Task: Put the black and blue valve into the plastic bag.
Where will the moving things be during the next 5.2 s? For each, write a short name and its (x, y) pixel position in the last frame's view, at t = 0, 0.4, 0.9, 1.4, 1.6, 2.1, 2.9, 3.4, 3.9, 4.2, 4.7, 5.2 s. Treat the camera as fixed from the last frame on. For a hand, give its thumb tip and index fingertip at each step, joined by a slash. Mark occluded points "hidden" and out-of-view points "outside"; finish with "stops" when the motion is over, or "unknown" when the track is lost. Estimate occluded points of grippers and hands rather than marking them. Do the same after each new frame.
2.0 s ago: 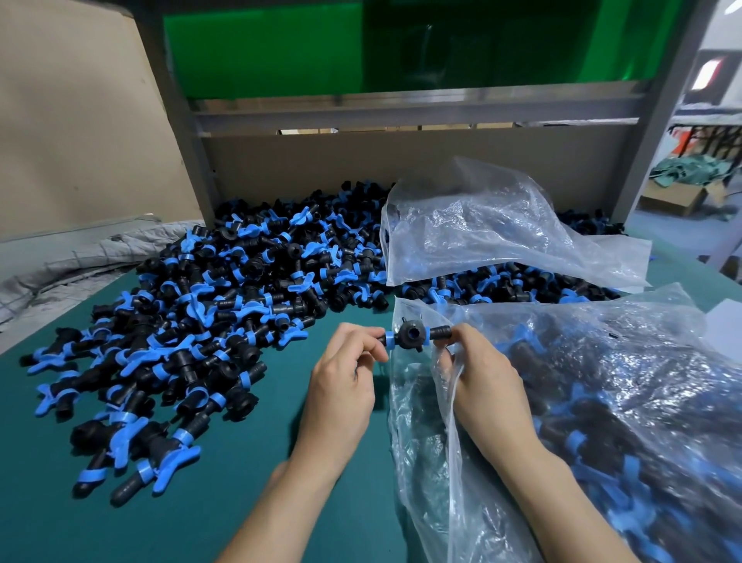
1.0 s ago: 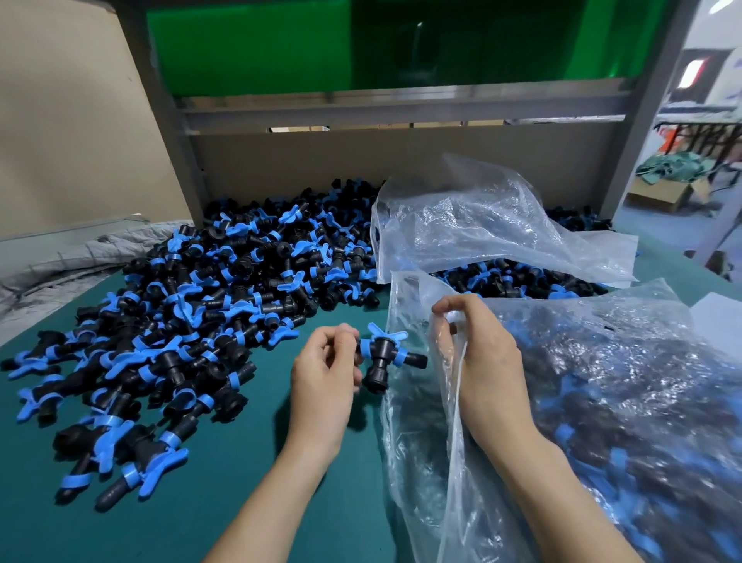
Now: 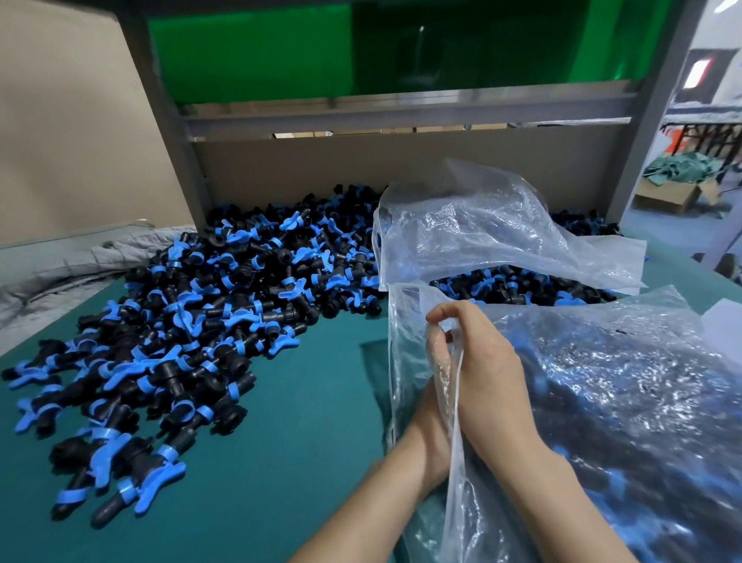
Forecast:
black and blue valve: hidden hidden (271, 329) (311, 316) (334, 324) (340, 331) (288, 326) (302, 317) (332, 313) (354, 328) (379, 351) (430, 344)
left hand: (463, 372)/(485, 388) (358, 345)/(366, 334) (277, 331)/(263, 331) (283, 326)/(292, 327) (304, 332)/(315, 331) (309, 331)/(317, 328) (301, 336)/(308, 339) (299, 331)/(306, 341) (314, 327)/(320, 336) (323, 333)/(330, 327) (350, 340)/(361, 343) (404, 346)/(408, 343)
right hand: (431, 332)/(431, 325) (437, 343)/(435, 343) (436, 353)/(433, 351) (436, 354)/(435, 352) (436, 354)/(434, 351) (436, 356)/(435, 352) (435, 355)/(435, 354) (436, 356)/(434, 354) (437, 357)/(435, 355) (435, 356)/(434, 355) (437, 344)/(435, 343) (447, 314)/(447, 307)

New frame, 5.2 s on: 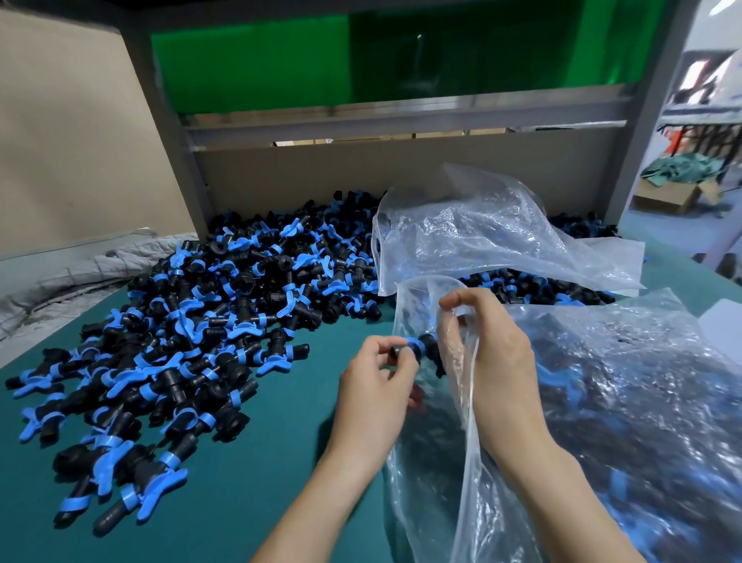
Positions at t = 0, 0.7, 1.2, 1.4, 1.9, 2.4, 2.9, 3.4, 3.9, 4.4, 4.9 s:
black and blue valve: (276, 352) (276, 352) (274, 354) (274, 355) (364, 334) (341, 320) (369, 337) (379, 341) (379, 342) (341, 330) (341, 330)
left hand: (404, 349)/(408, 346) (444, 355)/(453, 365) (312, 349)/(295, 342) (308, 347)/(297, 352) (326, 329)/(334, 337) (331, 337)/(338, 340) (333, 330)/(340, 336) (341, 329)/(349, 341) (341, 330)/(348, 341) (324, 343)/(328, 353) (323, 343)/(328, 354)
right hand: (445, 317)/(445, 310) (429, 344)/(426, 332) (454, 348)/(449, 343) (446, 348)/(443, 346) stops

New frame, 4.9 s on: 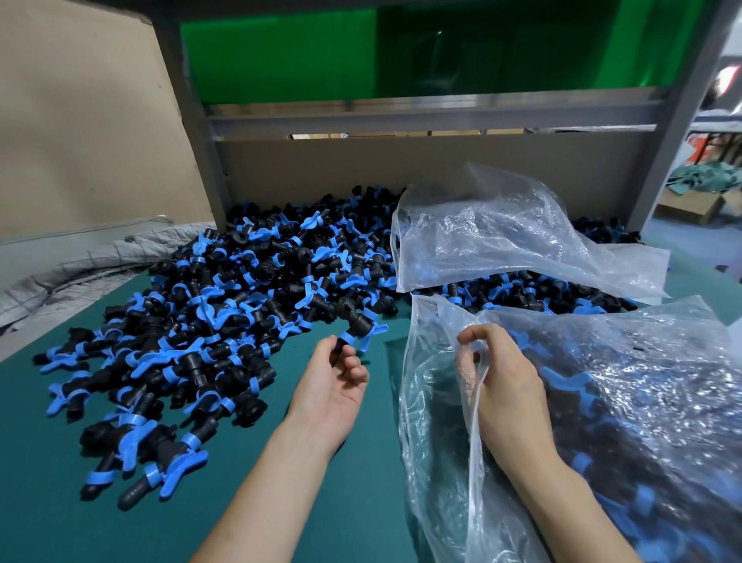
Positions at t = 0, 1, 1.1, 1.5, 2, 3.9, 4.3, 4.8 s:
clear plastic bag of valves: (583, 430) (582, 427) (581, 427) (581, 429) (581, 428) (647, 436) (589, 425) (571, 426)
right hand: (464, 351)/(462, 350) (464, 351)/(461, 349) (464, 351)/(461, 349) (464, 352)/(462, 350) (462, 351)/(461, 350) (462, 298)/(459, 293) (456, 344)/(451, 336) (462, 357)/(447, 344)

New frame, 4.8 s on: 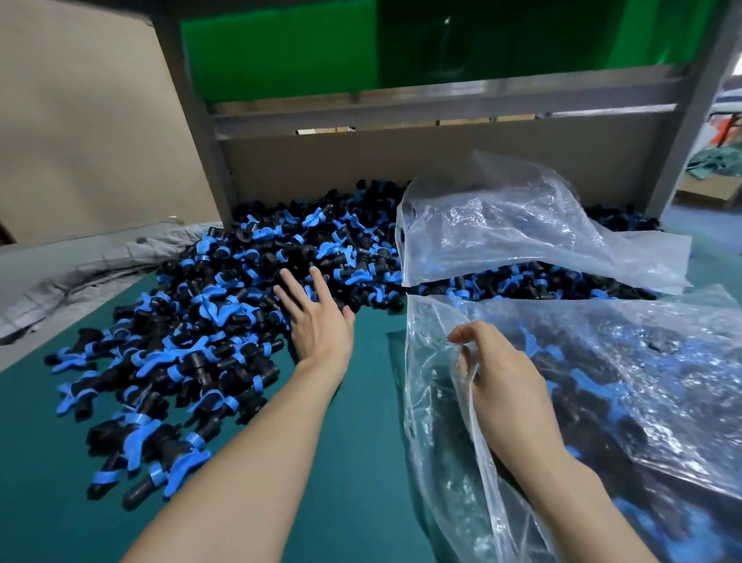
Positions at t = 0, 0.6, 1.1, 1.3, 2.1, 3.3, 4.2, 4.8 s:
clear plastic bag of valves: (586, 424) (591, 430) (592, 432) (589, 433) (592, 438) (591, 432) stops
black and blue valve: hidden (349, 332) (337, 342) (334, 343) (334, 337) (358, 364) (335, 330) (335, 331)
left hand: (344, 305)/(310, 268) (372, 337)/(340, 298) (366, 358)/(319, 308) (340, 367)/(317, 343) (319, 345)/(317, 339) (340, 345)/(337, 341) (312, 340)/(319, 348) (302, 338)/(312, 333)
right hand: (469, 353)/(453, 340) (458, 350)/(454, 344) (457, 351)/(453, 345) (456, 352)/(452, 346) stops

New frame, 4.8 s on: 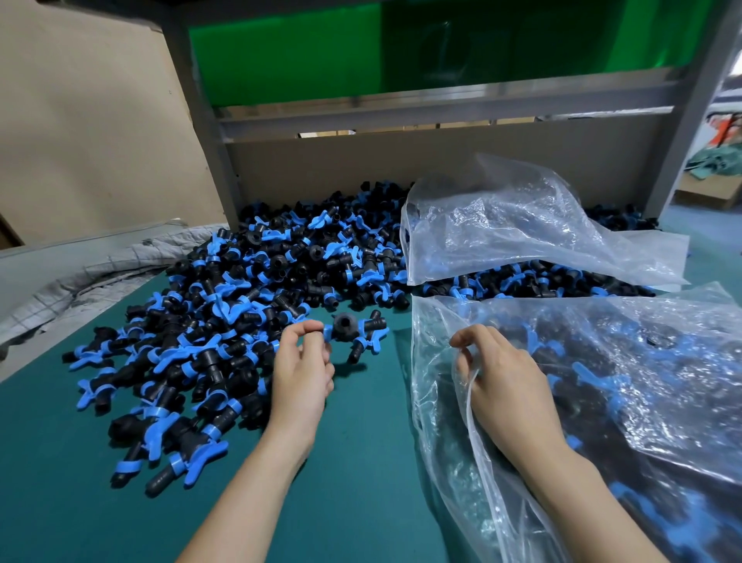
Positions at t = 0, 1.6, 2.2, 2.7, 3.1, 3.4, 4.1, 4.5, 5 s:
clear plastic bag of valves: (589, 423) (645, 418) (580, 389) (573, 391) (575, 395) (577, 396) (577, 397) (583, 393) (585, 379)
black and blue valve: (366, 338) (366, 338) (370, 330) (401, 324) (401, 329) (399, 323) (372, 349) (426, 326) hidden
left hand: (313, 334)/(323, 330) (490, 353)/(493, 335) (353, 339)/(350, 336) (369, 336)/(372, 329) (368, 338)/(372, 328) (369, 336)/(375, 326) (339, 322)/(328, 368) (383, 322)/(396, 356) unknown
right hand: (459, 352)/(455, 347) (484, 295)/(471, 286) (462, 294)/(466, 288) (496, 281)/(510, 298) (499, 279)/(514, 297) (499, 279)/(513, 296) (499, 280)/(512, 297) (482, 276)/(497, 286) (457, 261)/(476, 264)

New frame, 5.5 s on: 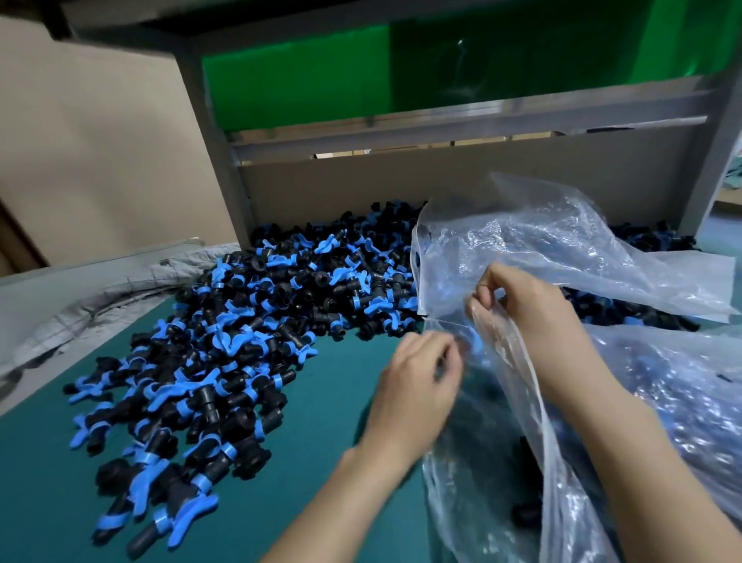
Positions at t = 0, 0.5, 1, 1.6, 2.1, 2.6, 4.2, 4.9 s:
clear plastic bag of valves: (597, 441) (597, 447) (600, 442) (598, 444) (604, 448) (604, 451) (610, 454) (673, 451)
black and blue valve: hidden hidden (361, 323) (349, 327) (371, 326) (383, 361) (407, 342) (486, 398)
left hand: (461, 355)/(467, 358) (384, 326)/(356, 291) (369, 332)/(365, 313) (342, 322)/(342, 326) (359, 333)/(359, 328) (354, 324)/(345, 355) (375, 340)/(377, 331) (452, 393)/(443, 382)
right hand: (470, 302)/(494, 312) (466, 327)/(486, 336) (470, 331)/(488, 342) (473, 332)/(490, 345) (471, 333)/(490, 345) (475, 333)/(491, 346) (475, 328)/(491, 338) (491, 286)/(512, 296)

